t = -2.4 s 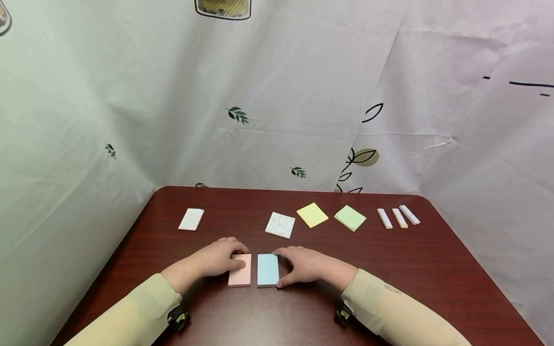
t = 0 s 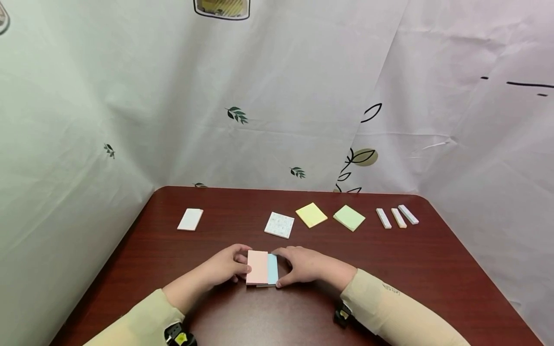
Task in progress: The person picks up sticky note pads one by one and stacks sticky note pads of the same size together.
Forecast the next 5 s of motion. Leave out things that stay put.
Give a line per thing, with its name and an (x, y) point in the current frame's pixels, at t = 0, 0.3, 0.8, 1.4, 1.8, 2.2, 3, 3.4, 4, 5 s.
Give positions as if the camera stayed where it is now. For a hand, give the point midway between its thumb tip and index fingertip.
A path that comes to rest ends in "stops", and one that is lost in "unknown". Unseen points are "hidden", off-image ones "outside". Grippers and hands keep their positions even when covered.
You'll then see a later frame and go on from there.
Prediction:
left hand: (247, 264) (249, 264) (253, 264) (257, 264) (260, 264) (260, 265) (260, 266) (260, 265) (231, 236) (189, 221)

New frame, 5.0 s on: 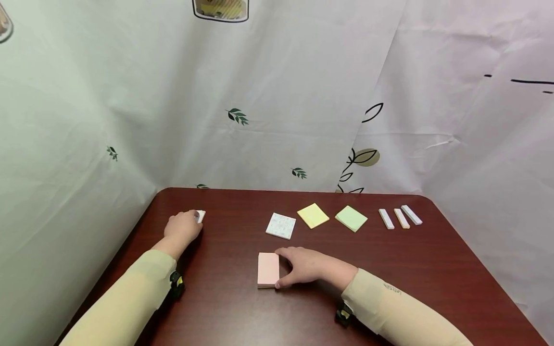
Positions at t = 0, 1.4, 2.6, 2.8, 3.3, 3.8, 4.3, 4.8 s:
pink rectangular sticky note pad with white backing: (194, 220) (225, 257) (237, 270) (237, 271) (237, 271) (238, 271) (239, 265) (242, 262)
left hand: (191, 222) (224, 259) (240, 277) (235, 277) (232, 281) (229, 280) (231, 275) (231, 271)

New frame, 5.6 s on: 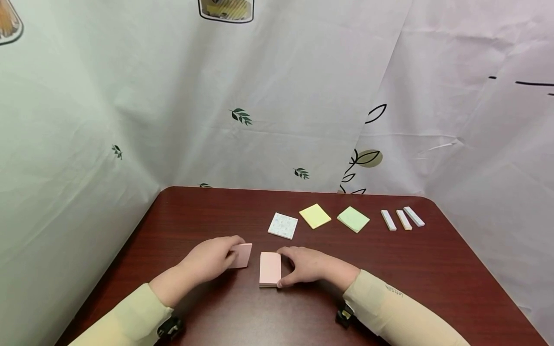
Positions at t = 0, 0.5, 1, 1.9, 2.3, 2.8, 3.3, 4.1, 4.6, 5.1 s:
pink rectangular sticky note pad with white backing: (240, 256) (242, 267) (242, 268) (242, 268) (243, 267) (243, 262) (255, 260) (263, 264) (268, 266) (270, 266)
left hand: (234, 252) (237, 262) (235, 263) (234, 270) (235, 268) (234, 258) (246, 256) (252, 261) (257, 264) (257, 260)

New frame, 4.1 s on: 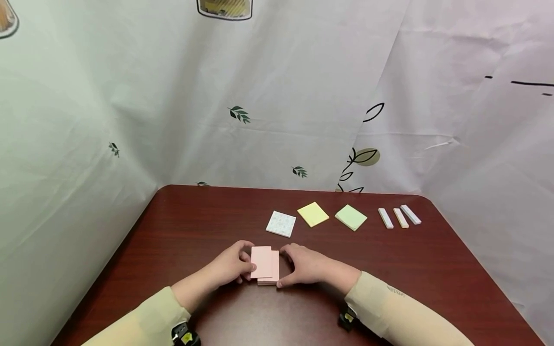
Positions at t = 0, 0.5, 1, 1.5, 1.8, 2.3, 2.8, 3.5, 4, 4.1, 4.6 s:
left hand: (250, 260) (256, 263) (256, 258) (246, 256) (238, 259) (233, 259) unknown
right hand: (274, 272) (274, 276) (275, 274) (316, 254) (347, 250) (352, 249) unknown

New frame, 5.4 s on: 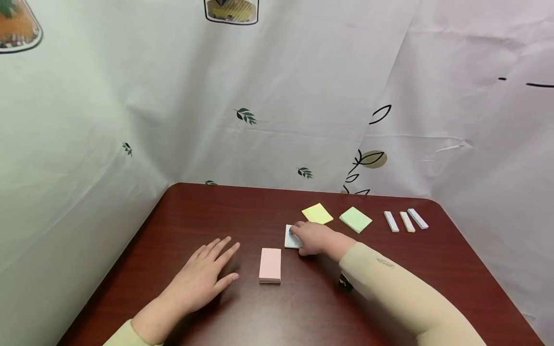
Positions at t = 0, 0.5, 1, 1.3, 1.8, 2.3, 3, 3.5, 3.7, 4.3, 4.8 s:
green square sticky note pad with printed white backing: (298, 237) (309, 259) (311, 267) (310, 266) (311, 267) (310, 264) (313, 255) (315, 268) (311, 268) (305, 268) (305, 268)
right hand: (292, 243) (306, 267) (307, 276) (306, 276) (305, 276) (302, 271) (309, 255) (309, 264) (305, 263) (301, 263) (301, 262)

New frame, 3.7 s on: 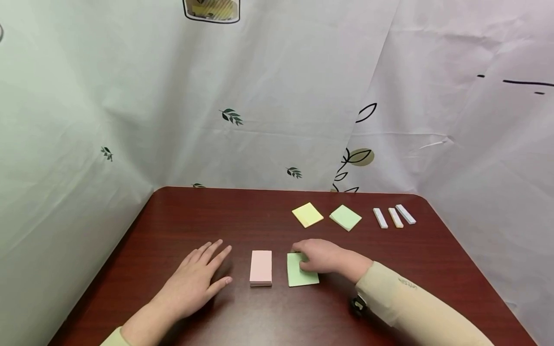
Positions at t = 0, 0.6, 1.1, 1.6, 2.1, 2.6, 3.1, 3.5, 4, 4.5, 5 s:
right hand: (296, 264) (292, 264) (291, 263) (301, 251) (327, 249) unknown

